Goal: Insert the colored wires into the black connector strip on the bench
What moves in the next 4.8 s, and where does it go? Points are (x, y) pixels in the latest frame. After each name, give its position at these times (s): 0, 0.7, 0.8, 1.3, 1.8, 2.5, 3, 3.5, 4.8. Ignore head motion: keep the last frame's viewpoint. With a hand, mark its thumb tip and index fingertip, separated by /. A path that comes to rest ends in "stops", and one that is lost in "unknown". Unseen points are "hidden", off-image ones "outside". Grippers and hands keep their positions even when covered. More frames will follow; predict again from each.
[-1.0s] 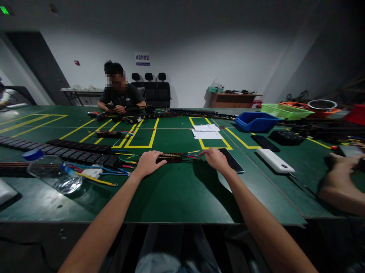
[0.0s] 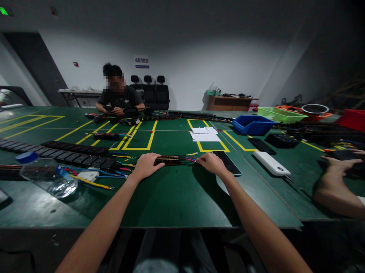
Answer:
right hand: (198, 158)/(200, 162) (199, 157)/(200, 161) (197, 160)/(199, 164) (203, 156)/(201, 155) (203, 155)/(198, 150) (202, 158)/(195, 156) (201, 153)/(196, 148) (202, 160)/(194, 159) (198, 154)/(199, 157)

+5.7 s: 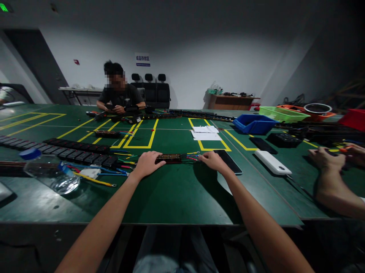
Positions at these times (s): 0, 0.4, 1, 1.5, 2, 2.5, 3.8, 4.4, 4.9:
right hand: (199, 156)/(201, 162) (197, 157)/(198, 160) (200, 161)/(198, 153) (198, 153)/(200, 153) (200, 153)/(201, 154) (205, 156)/(203, 157) (198, 158)/(196, 160) stops

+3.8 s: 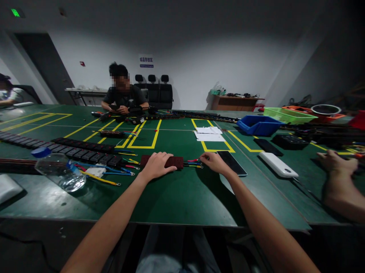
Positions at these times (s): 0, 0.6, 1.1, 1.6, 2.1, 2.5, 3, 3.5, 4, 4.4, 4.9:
right hand: (201, 159)/(199, 161) (197, 159)/(200, 162) (198, 159)/(199, 160) (199, 160)/(199, 160) (197, 161)/(202, 164) (196, 160)/(201, 163) (197, 161)/(204, 166) (195, 163)/(203, 168) (198, 160)/(204, 164) (196, 160)/(201, 163) (196, 156)/(200, 162)

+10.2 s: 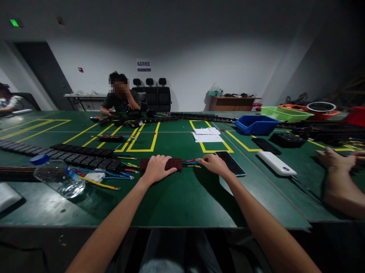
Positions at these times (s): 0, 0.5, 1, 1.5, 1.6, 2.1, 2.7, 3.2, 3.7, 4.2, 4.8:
right hand: (199, 159)/(203, 166) (196, 162)/(200, 163) (199, 164)/(202, 164) (201, 163)/(200, 164) (201, 163)/(199, 164) (201, 162)/(199, 163) (198, 165)/(204, 167) (196, 165)/(202, 166) (201, 160)/(203, 163) (198, 163)/(200, 164) (198, 163)/(196, 162)

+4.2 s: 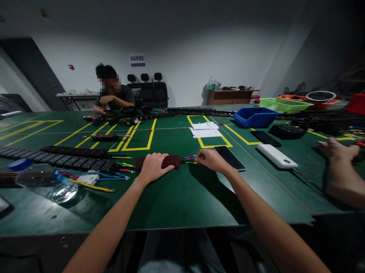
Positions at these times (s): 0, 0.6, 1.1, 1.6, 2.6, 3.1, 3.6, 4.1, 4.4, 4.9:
right hand: (196, 159)/(198, 160) (196, 160)/(194, 159) (196, 159)/(189, 160) (196, 159)/(190, 159) (197, 158)/(196, 157) (198, 158)/(196, 157) (200, 157)/(196, 155) (202, 155)/(197, 155) (198, 159)/(198, 161) (195, 155)/(201, 163)

